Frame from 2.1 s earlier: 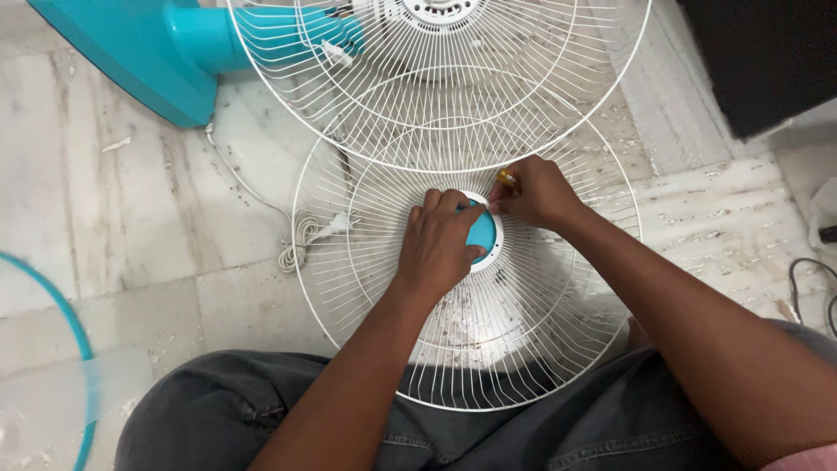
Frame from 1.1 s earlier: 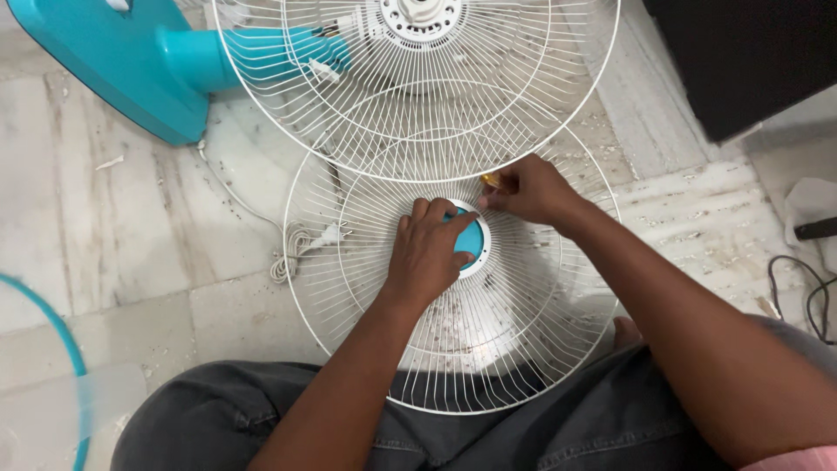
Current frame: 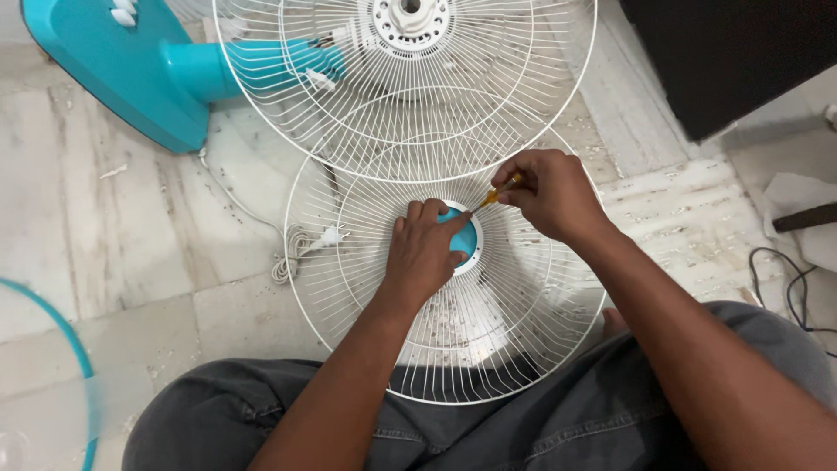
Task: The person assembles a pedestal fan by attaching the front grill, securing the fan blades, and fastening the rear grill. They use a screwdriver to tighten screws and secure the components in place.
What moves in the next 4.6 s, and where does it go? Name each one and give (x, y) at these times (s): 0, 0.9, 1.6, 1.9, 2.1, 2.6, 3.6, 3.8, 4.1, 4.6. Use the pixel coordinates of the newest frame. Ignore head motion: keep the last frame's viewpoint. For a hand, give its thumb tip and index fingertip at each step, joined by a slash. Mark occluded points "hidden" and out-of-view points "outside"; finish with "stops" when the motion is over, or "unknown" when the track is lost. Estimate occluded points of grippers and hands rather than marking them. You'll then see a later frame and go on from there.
yellow screwdriver: (494, 195) (490, 199) (482, 209) (486, 202) (490, 198) (481, 207) (486, 198) (480, 204) hidden hidden
left hand: (463, 259)/(469, 216) (463, 260)/(470, 217) (486, 218)/(469, 206) (485, 213)/(482, 200) (475, 208)/(482, 195) (495, 221)/(479, 196) (477, 203)/(485, 192) (486, 210)/(485, 192) (476, 207)/(481, 200) (490, 201)/(484, 195)
right hand: (502, 198)/(500, 184) (489, 202)/(499, 192) (461, 186)/(519, 216) (470, 187)/(499, 204) (488, 203)/(481, 186) (478, 193)/(509, 207) (493, 197)/(496, 191) (488, 197)/(496, 191) (478, 208)/(480, 193) (497, 193)/(498, 194)

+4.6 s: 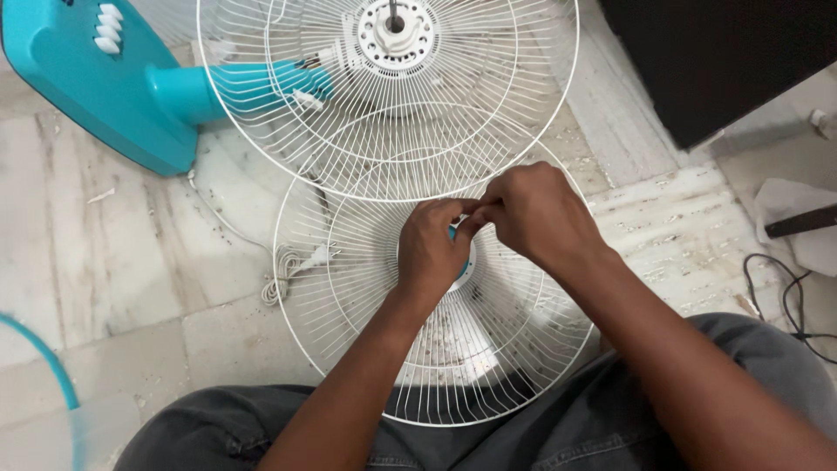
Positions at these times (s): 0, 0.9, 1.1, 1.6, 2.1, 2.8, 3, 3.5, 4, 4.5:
yellow screwdriver: hidden hidden hidden hidden hidden (543, 202) (607, 161) (591, 198) (584, 222) (572, 222)
left hand: (484, 216)/(478, 210) (485, 213)/(479, 205) (469, 214)/(478, 205) (476, 216)/(480, 207) (469, 214)/(472, 206) (389, 249)/(375, 222) (346, 254)/(334, 236) (320, 251)/(304, 236) (317, 258)/(303, 244) (306, 265)/(292, 243)
right hand: (491, 208)/(491, 209) (496, 213)/(488, 213) (483, 211)/(487, 214) (486, 212)/(482, 210) (475, 210)/(485, 213) (574, 190)/(566, 191) (640, 160)/(632, 160) (606, 202)/(610, 204) (585, 197)/(584, 188) (431, 288)/(427, 279)

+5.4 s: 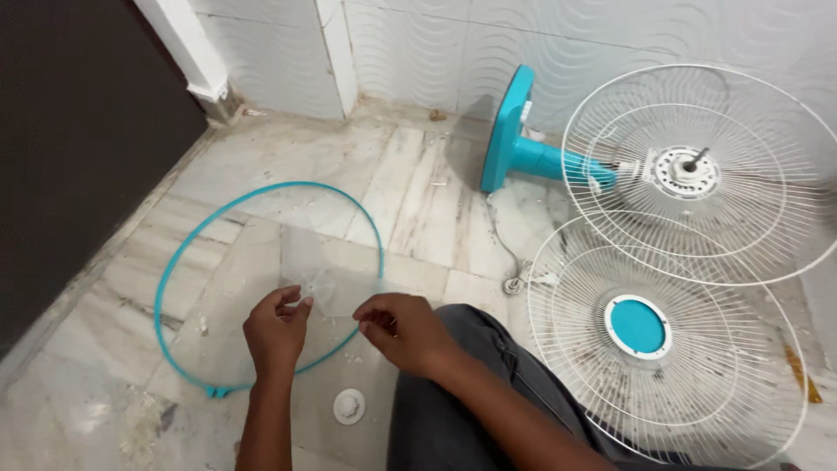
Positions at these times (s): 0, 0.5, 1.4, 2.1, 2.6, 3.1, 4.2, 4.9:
white front grill with teal center: (638, 327) (638, 327) (638, 327) (638, 327) (606, 324) (553, 306) (280, 270) (280, 270)
translucent three-blade fan propeller: (318, 288) (318, 288) (358, 217) (655, 247) (625, 240) (603, 212) (383, 208) (652, 206)
left hand: (308, 300)/(298, 289) (325, 323)/(294, 287) (324, 251)/(325, 242) (606, 252)/(633, 245) (579, 248)/(605, 238) (550, 215)/(575, 209) (330, 232)/(344, 220) (603, 197)/(646, 170)
right hand: (366, 330)/(362, 322) (349, 367)/(344, 357) (502, 304)/(497, 294) (797, 348)/(797, 349) (767, 365)/(754, 375) (719, 354)/(692, 365) (449, 230)/(420, 238) (686, 227)/(682, 210)

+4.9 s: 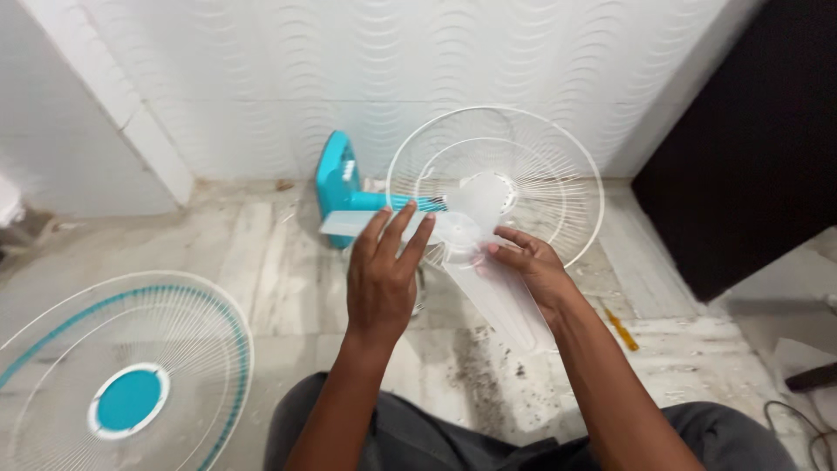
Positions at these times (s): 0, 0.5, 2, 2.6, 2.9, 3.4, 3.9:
translucent three-blade fan propeller: (463, 238) (537, 240) (578, 319) (563, 328) (536, 298) (537, 265) (528, 274)
teal fan body with rear grill: (442, 203) (442, 203) (462, 268) (449, 301) (445, 310) stops
left hand: (401, 253)/(425, 224) (453, 295)/(469, 287) (423, 346)/(385, 288) (431, 384)/(378, 333) (430, 332)/(417, 321) (449, 261)/(490, 274) (451, 260)/(501, 271)
right hand: (488, 252)/(490, 233) (556, 259)/(558, 247) (611, 355)/(609, 339) (599, 355)/(597, 332) (570, 334)/(564, 313) (570, 293)/(563, 282) (560, 298)/(554, 286)

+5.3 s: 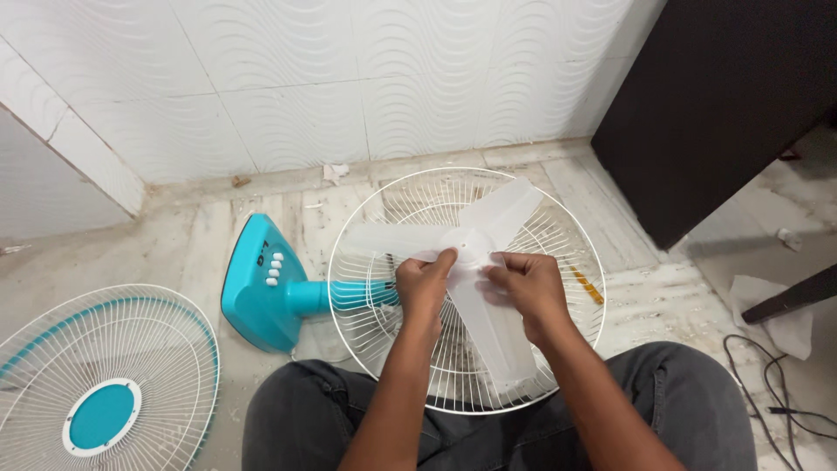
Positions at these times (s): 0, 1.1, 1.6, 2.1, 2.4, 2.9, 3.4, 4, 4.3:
left hand: (453, 250)/(452, 251) (469, 247)/(464, 236) (463, 249)/(459, 243) (460, 251)/(457, 250) (463, 252)/(458, 247) (455, 253)/(449, 239) (270, 337)/(255, 323) outside outside
right hand: (487, 269)/(484, 262) (470, 268)/(476, 236) (476, 272)/(479, 246) (490, 263)/(491, 251) (479, 274)/(486, 238) (463, 277)/(469, 238) (290, 333)/(285, 310) outside outside

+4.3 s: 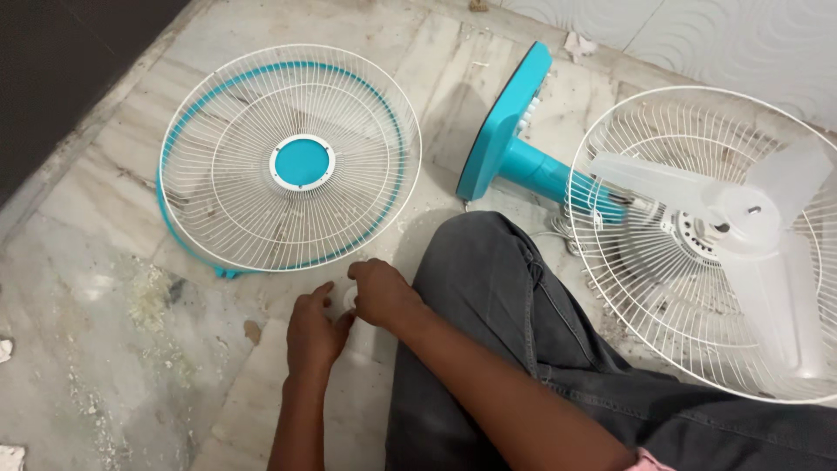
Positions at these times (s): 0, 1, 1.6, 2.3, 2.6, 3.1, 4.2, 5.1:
white blade cap nut: (351, 300) (755, 160) (767, 187) (777, 196) (776, 197) stops
left hand: (351, 318)/(331, 288) (745, 178)/(756, 141) (760, 204)/(766, 172) (776, 213)/(771, 182) (776, 217)/(766, 181) (776, 231)/(770, 179) (767, 201)/(783, 181) (760, 235)/(765, 187)
right hand: (357, 306)/(354, 279) (743, 194)/(759, 154) (766, 209)/(768, 190) (772, 213)/(774, 191) (767, 216)/(773, 195) (753, 220)/(771, 194) (759, 222)/(771, 199) (779, 207)/(800, 183)

